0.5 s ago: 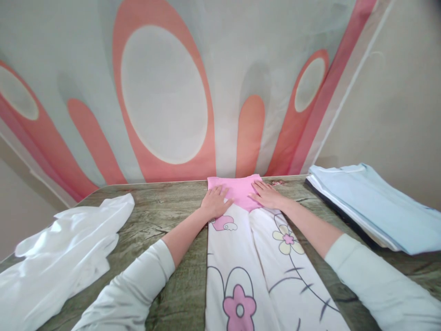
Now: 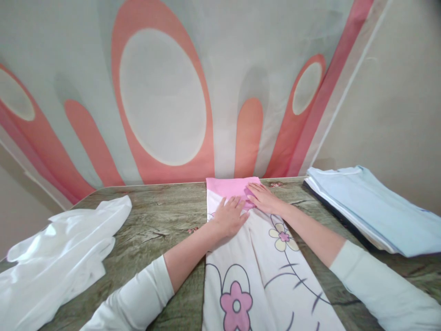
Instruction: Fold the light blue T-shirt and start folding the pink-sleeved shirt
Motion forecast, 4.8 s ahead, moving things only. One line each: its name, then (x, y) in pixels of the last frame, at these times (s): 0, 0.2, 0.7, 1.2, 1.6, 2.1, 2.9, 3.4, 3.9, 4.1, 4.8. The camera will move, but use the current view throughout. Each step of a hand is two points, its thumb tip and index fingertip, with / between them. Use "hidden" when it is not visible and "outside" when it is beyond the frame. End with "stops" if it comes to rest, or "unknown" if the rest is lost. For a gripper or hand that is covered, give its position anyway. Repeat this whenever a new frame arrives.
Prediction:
pink-sleeved cartoon print shirt: (260, 276) (260, 279) (264, 284) (270, 299) (272, 301) (268, 298) (268, 300) (266, 288) (268, 282) (271, 290) (275, 304)
left hand: (248, 214)/(246, 202) (249, 216)/(246, 202) (247, 228)/(249, 214) (248, 245)/(248, 244) (253, 252)/(248, 252) (252, 255)/(248, 256) (253, 250)/(248, 260) (260, 254)/(254, 230) (258, 242)/(251, 221) (270, 280)/(265, 250) (233, 317)/(231, 271)
right hand: (248, 197)/(246, 186) (250, 204)/(247, 192) (268, 243)/(254, 234) (270, 270)/(255, 265) (263, 261)/(261, 263) (261, 263)/(262, 264) (264, 264)/(263, 272) (258, 220)/(257, 204) (264, 240)/(257, 220) (276, 256)/(268, 230) (274, 314)/(254, 270)

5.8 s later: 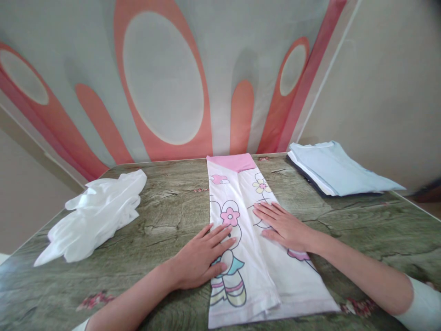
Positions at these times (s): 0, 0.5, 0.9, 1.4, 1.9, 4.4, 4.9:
pink-sleeved cartoon print shirt: (248, 221) (249, 220) (248, 202) (248, 201) (247, 204) (248, 214) (248, 214)
left hand: (227, 269)/(238, 243) (266, 275)/(272, 248) (255, 238)/(260, 218) (235, 279)/(250, 249) (219, 297)/(232, 276) (235, 168)/(238, 168) (217, 165)/(216, 159)
right hand: (264, 235)/(253, 213) (240, 205)/(234, 193) unknown

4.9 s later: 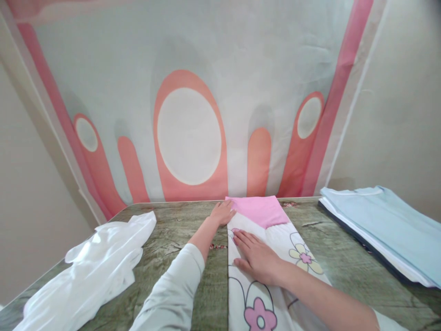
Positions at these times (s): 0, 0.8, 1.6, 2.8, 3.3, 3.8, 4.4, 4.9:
pink-sleeved cartoon print shirt: (281, 296) (286, 306) (291, 320) outside outside outside (272, 255) (272, 255)
left hand: (236, 210)/(234, 202) (244, 240)/(241, 224) (242, 277)/(241, 252) unknown
right hand: (235, 262)/(233, 238) (264, 225)/(268, 213) (300, 257)/(296, 236) outside outside outside (293, 238)/(290, 234) (287, 218)/(287, 215)

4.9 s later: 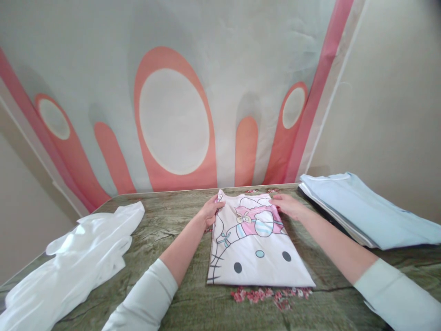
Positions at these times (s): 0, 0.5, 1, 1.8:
left hand: (228, 205)/(225, 194) (224, 204)/(222, 193) (220, 209)/(221, 196) (244, 254)/(243, 231)
right hand: (269, 203)/(270, 200) (268, 199)/(264, 192) (270, 199)/(267, 192) (269, 202)/(266, 196)

